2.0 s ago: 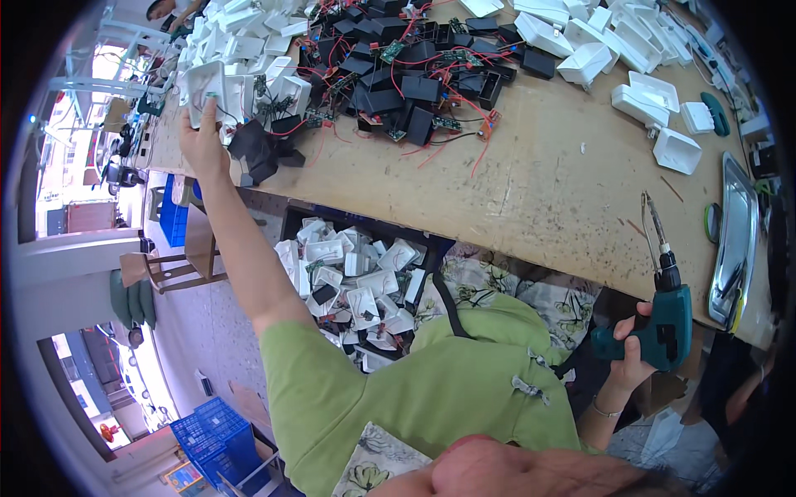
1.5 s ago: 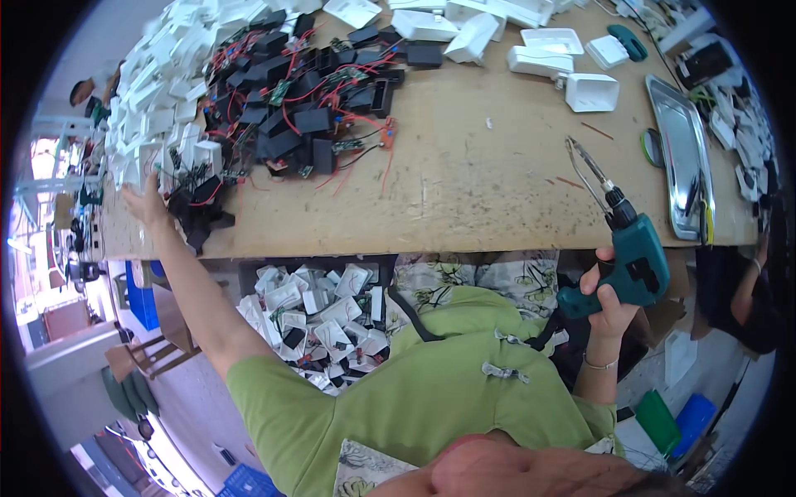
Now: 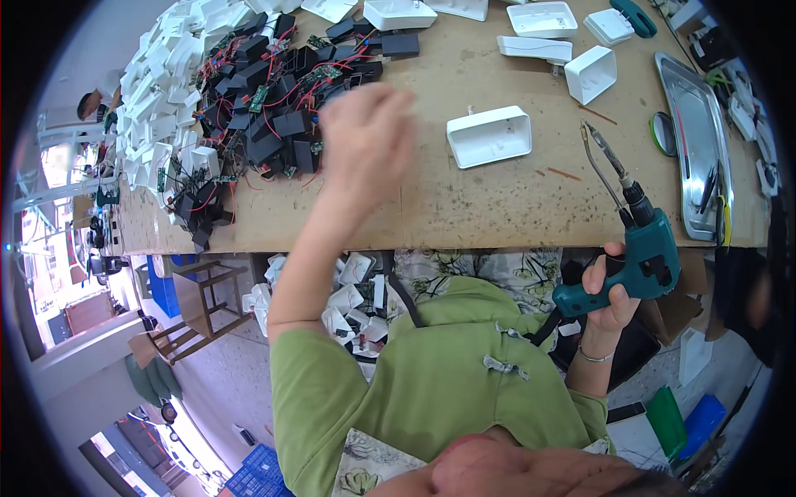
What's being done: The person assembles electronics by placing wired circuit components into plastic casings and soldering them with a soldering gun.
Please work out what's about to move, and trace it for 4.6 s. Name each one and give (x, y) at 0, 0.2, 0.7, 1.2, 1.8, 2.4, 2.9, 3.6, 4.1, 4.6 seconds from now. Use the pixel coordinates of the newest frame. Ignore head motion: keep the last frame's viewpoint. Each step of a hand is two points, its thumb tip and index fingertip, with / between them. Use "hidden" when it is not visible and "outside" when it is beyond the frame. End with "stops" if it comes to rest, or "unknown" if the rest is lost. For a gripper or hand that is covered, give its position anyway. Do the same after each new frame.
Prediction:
teal soldering gun: (647, 255) (643, 253) (638, 243) (636, 230) (636, 221) (638, 226) (629, 220) (544, 209) (514, 178) (598, 190)
circuit board with black box and red wires: hidden (322, 109) (297, 118) (207, 57) (285, 56) (333, 52) (311, 117) (383, 188) (381, 178) (304, 161)
circuit board with black box and red wires: hidden hidden hidden hidden hidden hidden (391, 80) (412, 137) (411, 142) (385, 105)
left hand: (405, 125)/(406, 101) (334, 124)/(343, 106) (263, 98)/(262, 87) (150, 37)/(153, 31) outside (274, 24)/(282, 13) (231, 97)/(238, 81) (326, 194)/(339, 179) (436, 231)/(430, 202) (251, 150)/(249, 139)
right hand: (616, 291)/(621, 237) (612, 290)/(616, 236) (609, 281)/(609, 227) (610, 269)/(604, 217) (610, 260)/(608, 203) (613, 264)/(614, 207) (607, 263)/(602, 202) (536, 257)/(505, 183) (505, 241)/(454, 183) (565, 229)/(562, 148)

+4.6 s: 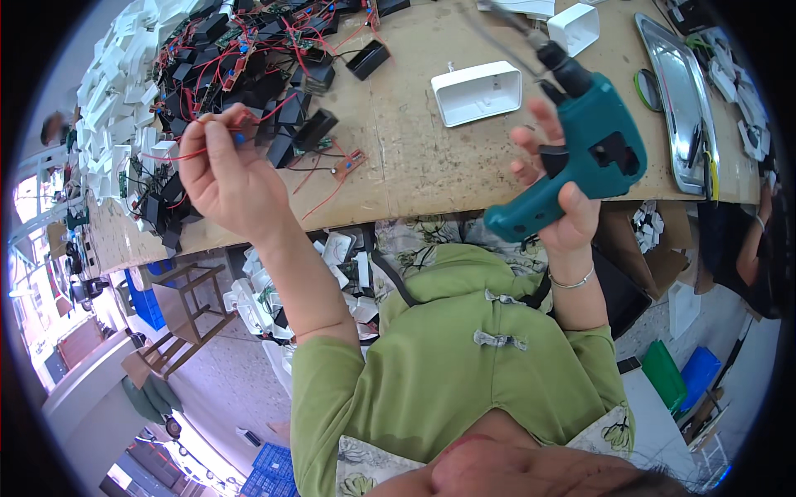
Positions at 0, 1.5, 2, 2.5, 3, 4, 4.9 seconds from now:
teal soldering gun: (599, 140) (599, 127) (616, 163) (619, 154) (652, 240) (606, 244) (604, 237)
white plastic casing: (476, 93) (476, 93) (476, 93) (476, 93) (498, 110) (506, 108) (509, 107)
circuit board with black box and red wires: (274, 130) (386, 138) (427, 148) (438, 156) (435, 154) stops
circuit board with black box and red wires: (361, 62) (400, 98) stops
left hand: (214, 125)/(210, 114) (493, 157)/(495, 147) (533, 165)/(534, 155) (533, 161)/(545, 147) (534, 131)/(531, 125) stops
right hand: (570, 181)/(556, 99) (590, 148)/(564, 102) (610, 191)/(586, 133) (616, 184)/(589, 126) (622, 264)/(630, 206) (570, 268)/(597, 225) (574, 264)/(602, 219)

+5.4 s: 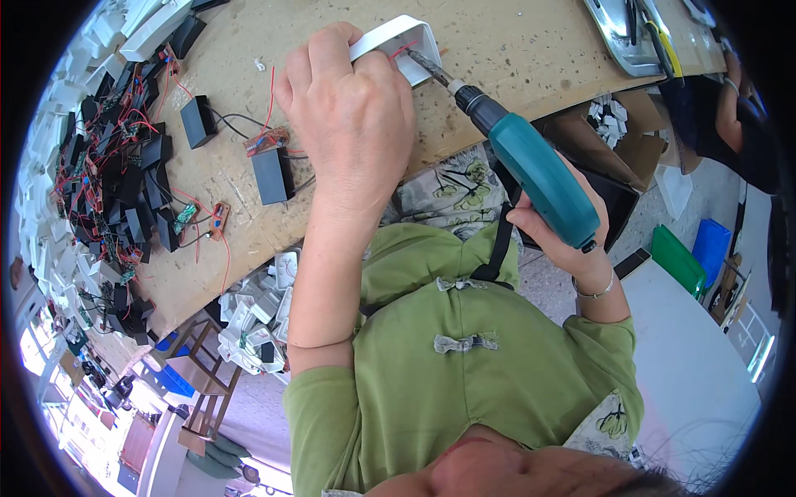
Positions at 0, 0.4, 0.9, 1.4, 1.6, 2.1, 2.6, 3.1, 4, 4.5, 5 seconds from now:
teal soldering gun: (537, 174) (544, 176) (541, 173) (544, 172) (540, 170) (547, 173) (548, 166) (560, 161) (574, 149) (574, 150) (568, 174)
left hand: (384, 74)/(375, 79) (383, 73)/(374, 79) (383, 72)/(374, 77) (383, 71)/(373, 77) (383, 72)/(374, 78) (384, 70)/(374, 75) (384, 71)/(375, 72) (383, 70)/(371, 73) (386, 69)/(372, 71) (382, 61)/(373, 55) (381, 65)/(368, 66)
right hand: (509, 217)/(531, 151) (513, 221)/(538, 153) (511, 219)/(535, 153) (512, 217)/(535, 151) (511, 215)/(532, 148) (516, 219)/(537, 152) (513, 216)/(534, 148) (517, 216)/(532, 163) (531, 208)/(538, 174) (533, 212)/(541, 155) (520, 228)/(534, 166)

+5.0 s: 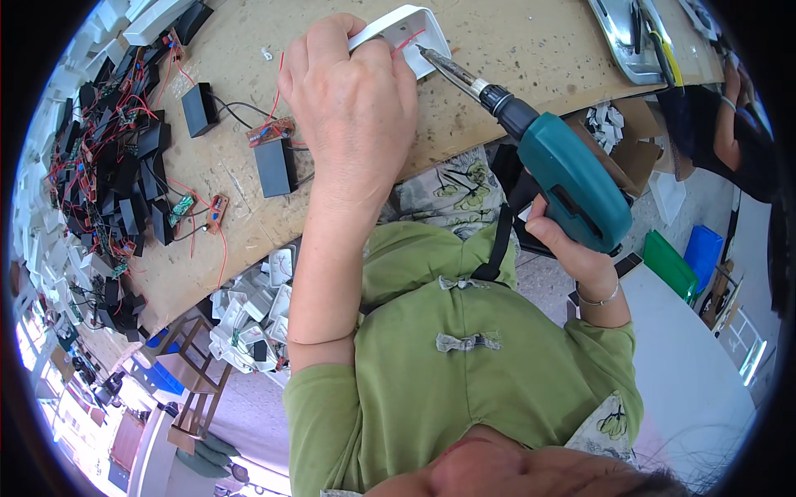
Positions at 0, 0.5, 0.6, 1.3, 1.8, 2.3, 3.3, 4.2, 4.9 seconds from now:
teal soldering gun: (572, 178) (568, 173) (567, 173) (568, 172) (576, 180) (632, 158) (556, 95) (620, 156) (549, 164)
left hand: (393, 61)/(380, 61) (394, 57)/(383, 52) (395, 62)/(385, 61) (394, 55)/(385, 49) (396, 61)/(385, 59) (396, 66)/(386, 66) (410, 100)/(417, 69) (397, 76)/(395, 65) (389, 64)/(389, 56)
right hand: (523, 229)/(539, 168) (521, 222)/(546, 153) (521, 221)/(546, 153) (521, 220)/(547, 151) (528, 226)/(553, 159) (599, 220)/(573, 121) (565, 149)/(507, 75) (582, 211)/(563, 126) (507, 204)/(529, 141)

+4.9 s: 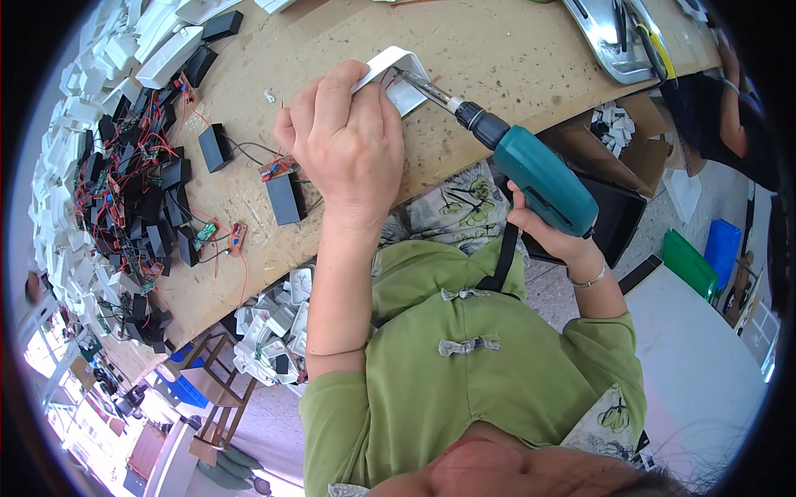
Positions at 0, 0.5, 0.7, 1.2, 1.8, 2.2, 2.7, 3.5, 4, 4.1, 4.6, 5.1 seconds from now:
teal soldering gun: (541, 176) (534, 173) (531, 173) (532, 172) (538, 173) (536, 174) (536, 173) (534, 174) (536, 175) (536, 175) (551, 185) (579, 191)
right hand: (503, 219)/(521, 156) (505, 214)/(523, 151) (505, 214)/(520, 153) (504, 212)/(519, 151) (504, 213)/(523, 152) (503, 216)/(521, 153) (503, 213)/(520, 151) (501, 216)/(520, 153) (502, 215)/(520, 152) (503, 214)/(519, 152) (509, 224)/(525, 166) (526, 241)/(522, 173)

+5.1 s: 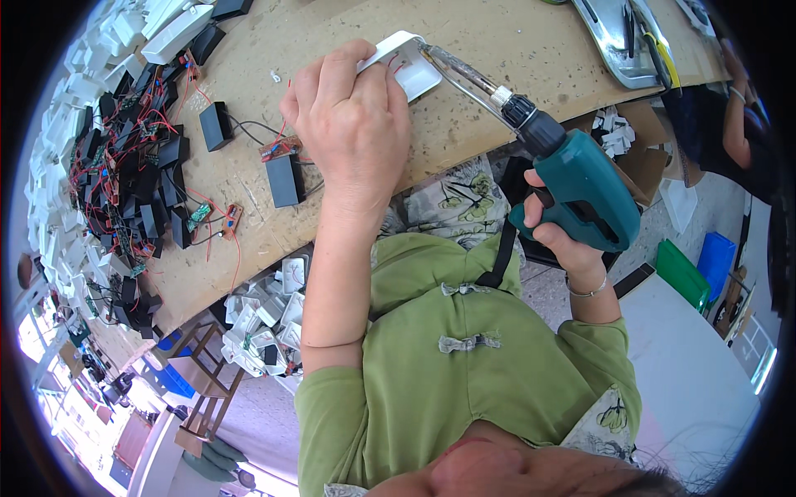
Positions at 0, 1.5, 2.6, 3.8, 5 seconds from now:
teal soldering gun: (585, 189) (591, 157) (632, 133) (535, 74) (530, 82)
white plastic casing: (399, 66) (88, 278) hidden hidden hidden
white plastic casing: hidden outside outside (387, 87) (387, 87)
circuit board with black box and red wires: (286, 180) (124, 283) hidden hidden hidden
circuit board with black box and red wires: (245, 137) (245, 137) (245, 137) (239, 129) (280, 170)
left hand: (383, 79)/(383, 75) (91, 280)/(91, 305) outside (295, 124)/(281, 96) (390, 124)/(390, 113)
right hand: (530, 236)/(528, 168) (551, 197)/(569, 129) (614, 179)/(598, 110) (527, 125)/(496, 51) (520, 134)/(485, 54)

